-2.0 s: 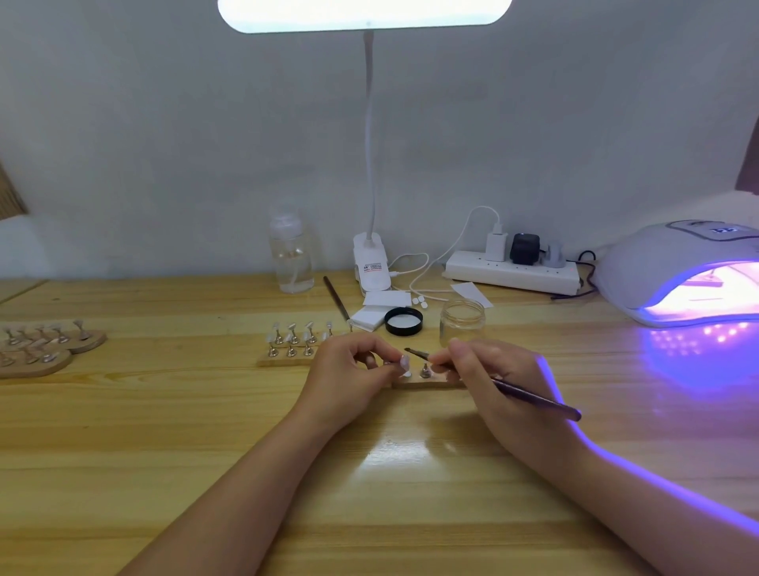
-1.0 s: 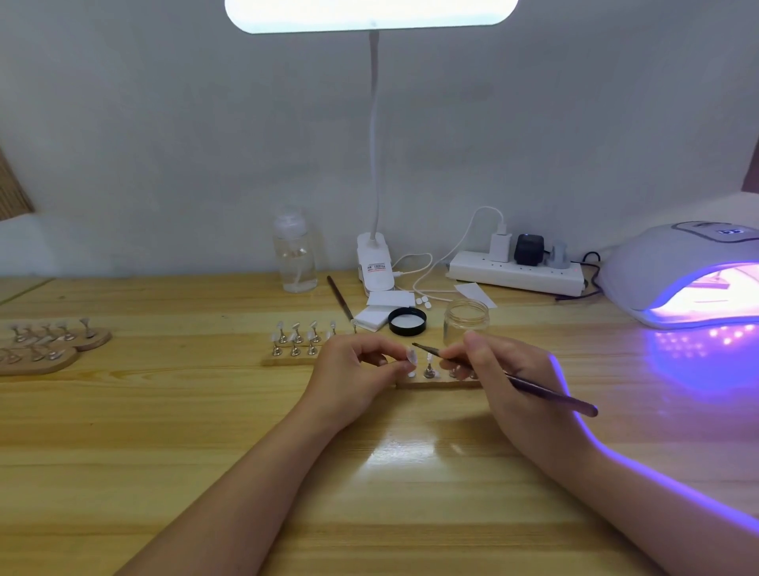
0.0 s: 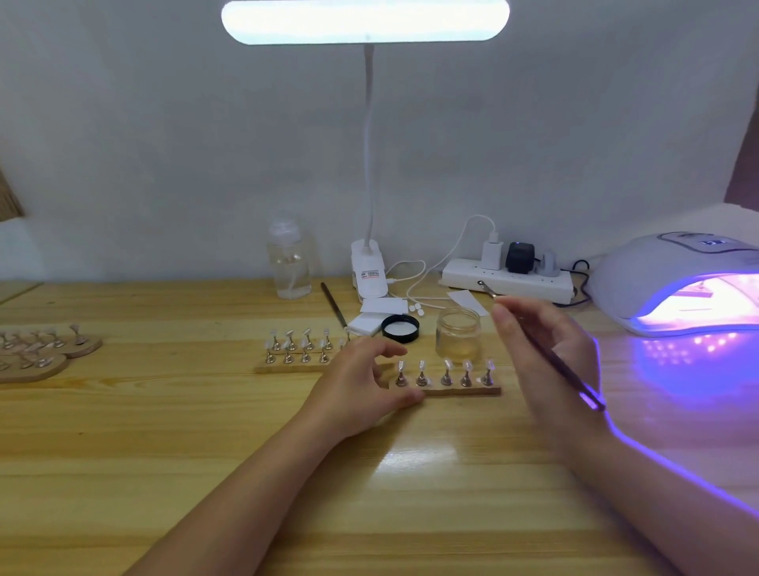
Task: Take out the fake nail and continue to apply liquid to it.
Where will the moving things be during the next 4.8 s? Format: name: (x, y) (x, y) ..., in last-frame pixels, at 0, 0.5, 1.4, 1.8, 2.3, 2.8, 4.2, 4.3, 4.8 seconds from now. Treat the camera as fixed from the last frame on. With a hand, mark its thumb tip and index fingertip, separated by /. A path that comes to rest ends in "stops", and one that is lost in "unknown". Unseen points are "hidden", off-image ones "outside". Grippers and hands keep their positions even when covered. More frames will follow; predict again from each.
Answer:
dark-handled nail brush: (543, 348) (507, 270) (551, 264) (557, 366) (533, 395) (537, 397) (527, 396) stops
fake nail on metal peg: (422, 374) (422, 374) (425, 373) (426, 372) (424, 357) stops
left hand: (431, 387)/(416, 343) (437, 377)/(435, 359) (431, 378)/(432, 375) (430, 372)/(427, 377) (429, 360)/(435, 348) stops
right hand: (493, 304)/(490, 304) (456, 267)/(487, 290) (510, 246)/(528, 269) (506, 311)/(487, 335) (488, 344)/(453, 360) (496, 342)/(457, 367) (486, 343)/(450, 360) (485, 344)/(451, 369) (487, 343)/(450, 366)

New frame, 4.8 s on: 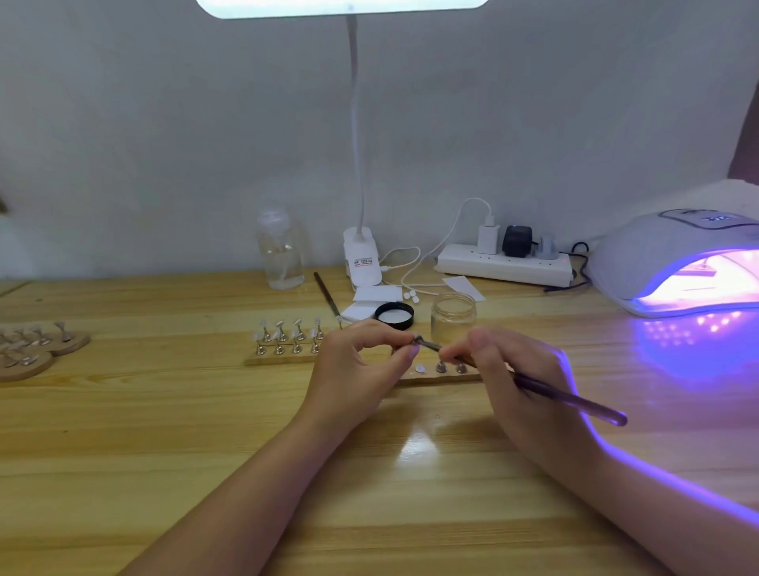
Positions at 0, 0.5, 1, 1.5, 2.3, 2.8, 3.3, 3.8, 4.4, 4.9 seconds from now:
dark-handled nail brush: (522, 380) (539, 382) (550, 377) (527, 385) (541, 387) (532, 381) (525, 379) (531, 381) (527, 384) (529, 376)
right hand: (480, 327)/(443, 352) (484, 329)/(450, 357) (504, 316)/(468, 332) (479, 328)/(443, 342) (481, 331)/(453, 355) (481, 327)/(443, 346) (476, 324)/(442, 336) (483, 326)/(439, 341) (474, 329)/(437, 350) (481, 319)/(442, 333)

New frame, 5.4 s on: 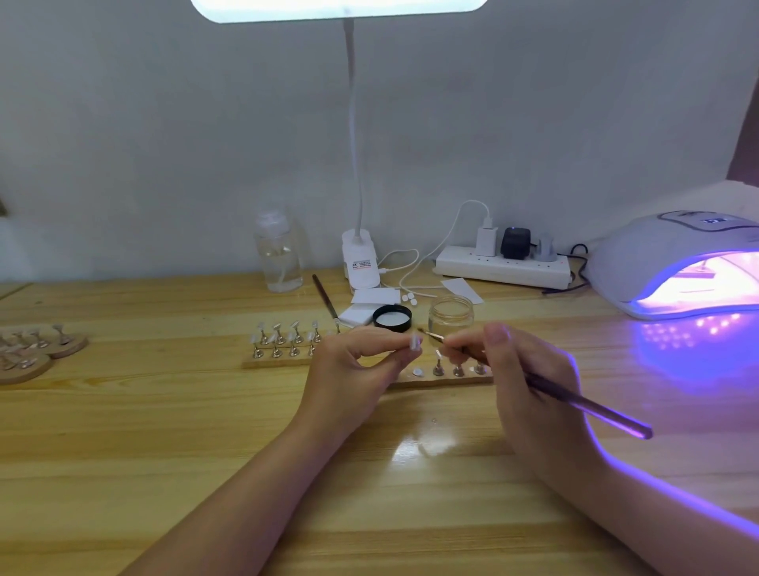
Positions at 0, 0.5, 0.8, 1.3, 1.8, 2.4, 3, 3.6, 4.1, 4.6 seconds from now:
dark-handled nail brush: (535, 381) (544, 380) (551, 378) (525, 396) (518, 390) (525, 384) (534, 378) (536, 391) (541, 383) (536, 392)
fake nail on metal peg: (416, 342) (417, 345) (413, 345) (411, 343) (413, 344) (412, 341) (412, 344) (415, 346) (401, 333) (414, 342)
left hand: (418, 349)/(422, 330) (423, 349)/(424, 327) (418, 348)/(421, 337) (414, 346)/(414, 342) (415, 347)/(418, 341) (421, 344)/(417, 344) (421, 344)/(419, 343) (415, 348)/(420, 344) (413, 338)/(409, 334) (417, 347)/(424, 334)
right hand: (487, 321)/(441, 344) (500, 319)/(449, 351) (505, 320)/(456, 358) (470, 339)/(432, 368) (472, 333)/(430, 347) (479, 329)/(435, 348) (492, 322)/(441, 362) (478, 328)/(439, 359) (496, 323)/(450, 342) (482, 334)/(442, 369)

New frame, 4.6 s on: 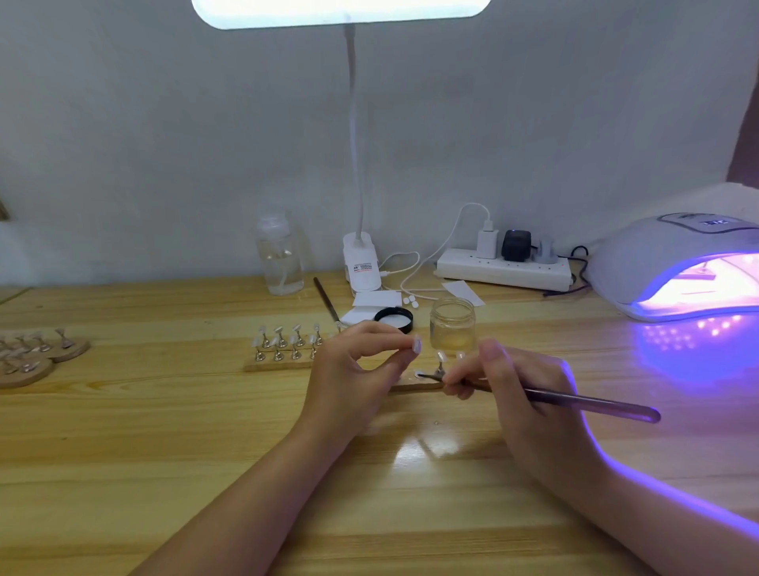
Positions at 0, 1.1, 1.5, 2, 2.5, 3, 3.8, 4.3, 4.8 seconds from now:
dark-handled nail brush: (538, 395) (531, 391) (533, 394) (534, 392) (529, 391) (527, 387) (530, 382) (534, 386) (526, 386)
right hand: (484, 337)/(444, 372) (476, 336)/(438, 361) (479, 335)/(442, 358) (478, 336)/(443, 367) (476, 339)/(439, 355) (467, 331)/(440, 352) (482, 325)/(444, 342) (486, 326)/(446, 344) (480, 332)/(437, 353)

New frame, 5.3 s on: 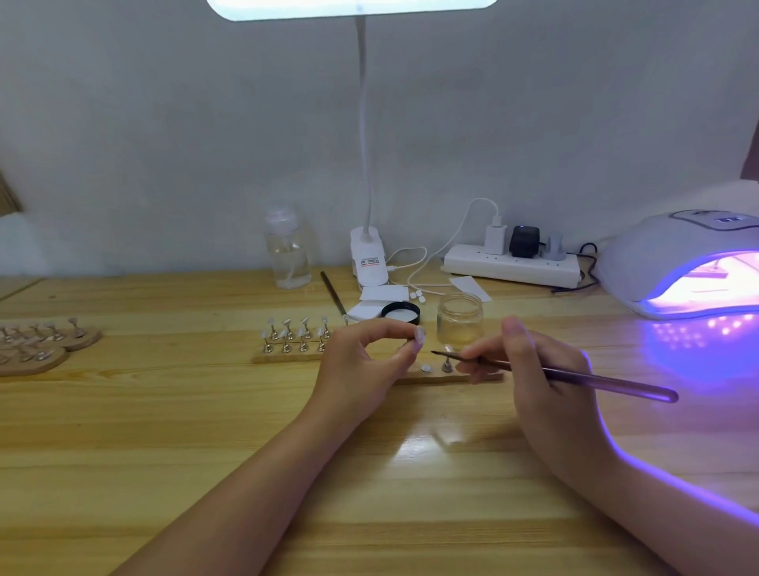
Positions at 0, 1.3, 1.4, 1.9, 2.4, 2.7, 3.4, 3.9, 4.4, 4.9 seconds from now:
dark-handled nail brush: (554, 374) (557, 362) (562, 358) (570, 351) (561, 265) (502, 259) (530, 251) (568, 273) (532, 365) (531, 361)
fake nail on metal peg: (420, 336) (428, 359) (421, 360) stops
fake nail on metal peg: (447, 361) (447, 361) (447, 361) (447, 361) (447, 361) (438, 356) (423, 334) (428, 326) stops
left hand: (423, 338)/(430, 336) (444, 367)/(426, 291) (448, 372)/(428, 297) (443, 369)/(434, 323) (445, 366)/(440, 355) (445, 368)/(441, 362) (427, 338)/(427, 339) (425, 338)/(432, 329) (425, 340)/(434, 328) (426, 339)/(436, 325)
right hand: (504, 316)/(460, 352) (511, 303)/(468, 338) (522, 303)/(474, 332) (514, 293)/(487, 321) (500, 236)/(521, 268) (454, 253)/(486, 282) (492, 233)/(511, 270) (529, 226)/(517, 272) (481, 313)/(449, 345) (489, 309)/(451, 340)

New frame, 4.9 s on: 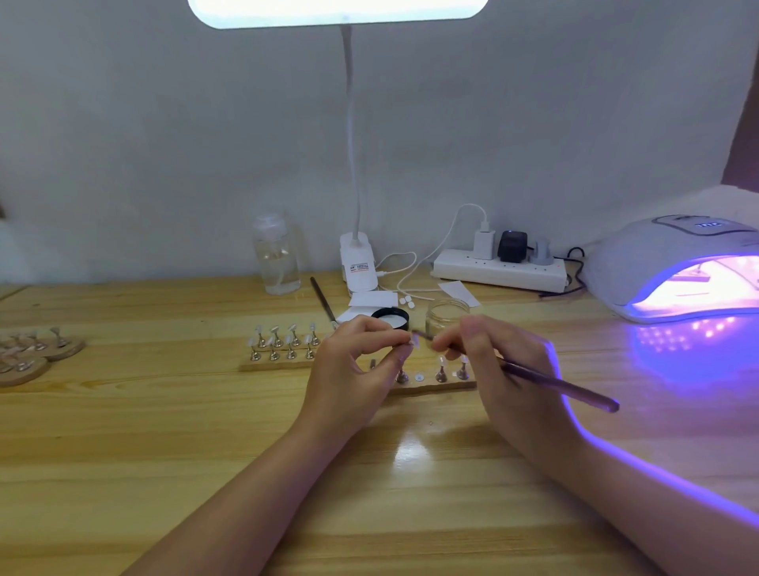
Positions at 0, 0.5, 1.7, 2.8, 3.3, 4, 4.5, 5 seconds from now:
dark-handled nail brush: (515, 368) (517, 369) (533, 365) (534, 368) (531, 376) (531, 367) (514, 384) (508, 381)
left hand: (413, 346)/(422, 332) (414, 349)/(422, 333) (414, 344)/(422, 330) (414, 348)/(419, 342) (416, 347)/(412, 350) stops
right hand: (473, 317)/(436, 347) (476, 315)/(437, 345) (484, 311)/(444, 350) (486, 313)/(448, 354) (480, 320)/(440, 360) (474, 307)/(448, 326) (461, 328)/(428, 366) (461, 327)/(426, 358)

